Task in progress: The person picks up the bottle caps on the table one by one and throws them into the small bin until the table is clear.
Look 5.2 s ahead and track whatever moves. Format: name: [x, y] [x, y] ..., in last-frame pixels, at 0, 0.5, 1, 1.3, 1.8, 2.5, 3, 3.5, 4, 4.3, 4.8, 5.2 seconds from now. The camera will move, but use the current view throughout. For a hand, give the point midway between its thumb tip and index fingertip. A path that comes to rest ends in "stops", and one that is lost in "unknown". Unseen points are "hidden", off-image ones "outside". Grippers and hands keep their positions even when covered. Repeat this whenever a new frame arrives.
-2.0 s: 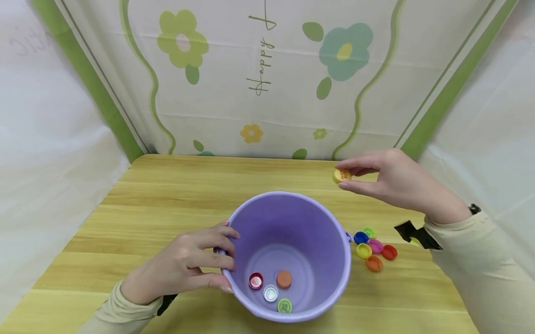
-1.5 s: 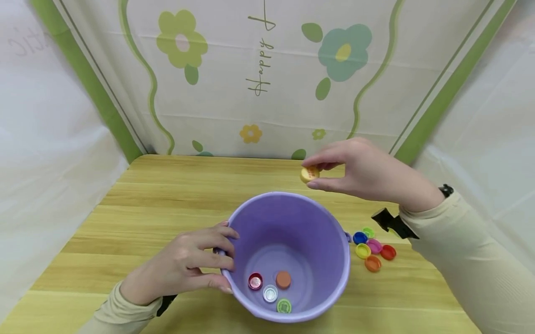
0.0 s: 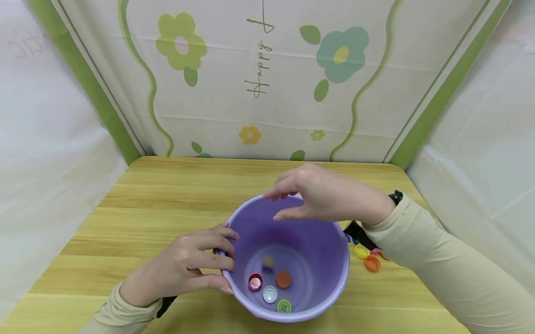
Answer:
blue bottle cap: [359, 238] [359, 238] [359, 238] [359, 238] [359, 238] [359, 238] [361, 236] [362, 226] [361, 205] [353, 192] [326, 182] [302, 188]
right hand: [269, 212] [278, 207] [319, 191] [342, 200] [364, 225] [362, 239] [359, 241] [361, 230] [361, 210] [352, 195] [324, 187] [301, 192]

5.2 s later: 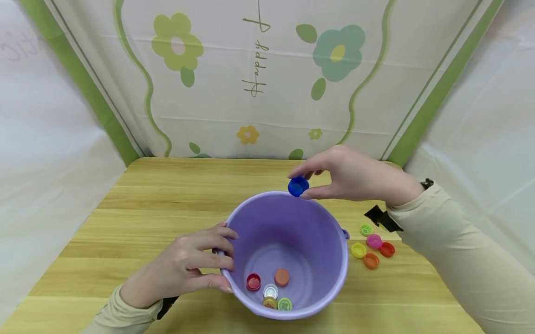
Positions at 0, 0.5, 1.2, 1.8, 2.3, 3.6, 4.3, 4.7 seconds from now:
blue bottle cap: [298, 186] [278, 205] [269, 213] [274, 250] stops
right hand: [298, 191] [276, 211] [267, 219] [271, 209] [303, 188] [371, 230] [372, 242] [371, 246]

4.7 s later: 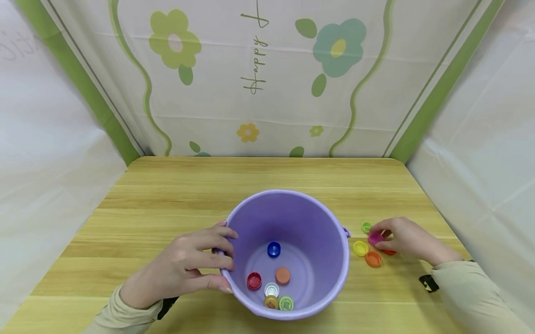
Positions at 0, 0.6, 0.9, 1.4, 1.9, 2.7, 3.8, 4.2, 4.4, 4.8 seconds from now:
pink bottle cap: [375, 238] [377, 235] [377, 220] [363, 189] [325, 180] [265, 196] [267, 276] stops
right hand: [373, 245] [375, 241] [376, 226] [363, 194] [324, 185] [264, 206] [271, 197] [307, 182] [331, 190] [366, 209]

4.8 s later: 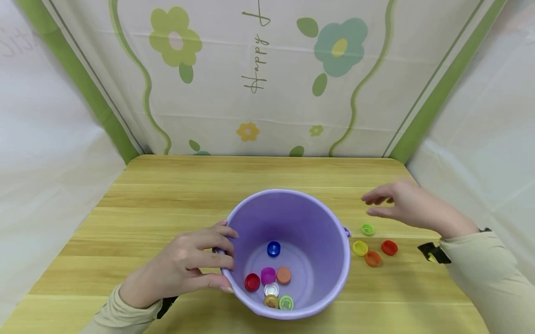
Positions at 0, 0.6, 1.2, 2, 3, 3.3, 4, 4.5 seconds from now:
red bottle cap: [390, 248] [390, 248] [389, 247] [390, 247] [395, 217] [383, 196] [317, 181] [280, 194]
right hand: [367, 209] [391, 243] [391, 253] [390, 253] [396, 220] [386, 201] [317, 186] [279, 201]

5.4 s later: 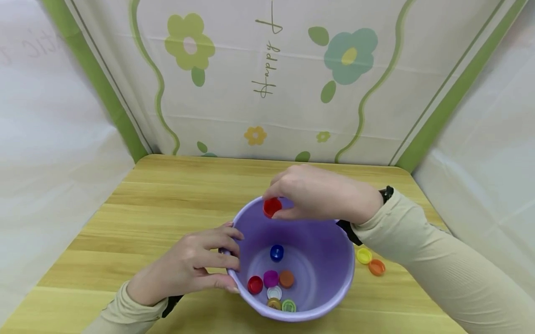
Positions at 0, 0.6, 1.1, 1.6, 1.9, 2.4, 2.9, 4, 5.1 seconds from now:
red bottle cap: [273, 207] [307, 273] stops
yellow bottle cap: [364, 255] [364, 255] [364, 255] [364, 255] [364, 255] [364, 255] [364, 257] [380, 257] [373, 200]
orange bottle cap: [377, 267] [377, 267] [377, 267] [377, 267] [377, 267] [377, 267] [377, 267] [390, 275] [393, 276]
right hand: [269, 216] [267, 211] [307, 189] [356, 204] [366, 228] [365, 255] [362, 261] [374, 264] [367, 204]

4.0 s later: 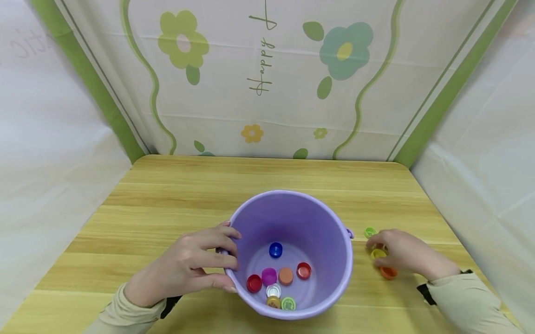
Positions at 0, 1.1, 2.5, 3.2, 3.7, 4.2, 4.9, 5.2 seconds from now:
yellow bottle cap: [378, 253] [370, 196] [266, 202] [256, 265] stops
right hand: [372, 261] [364, 201] [260, 211] [260, 211] [297, 193] [351, 203] [386, 255] [388, 270]

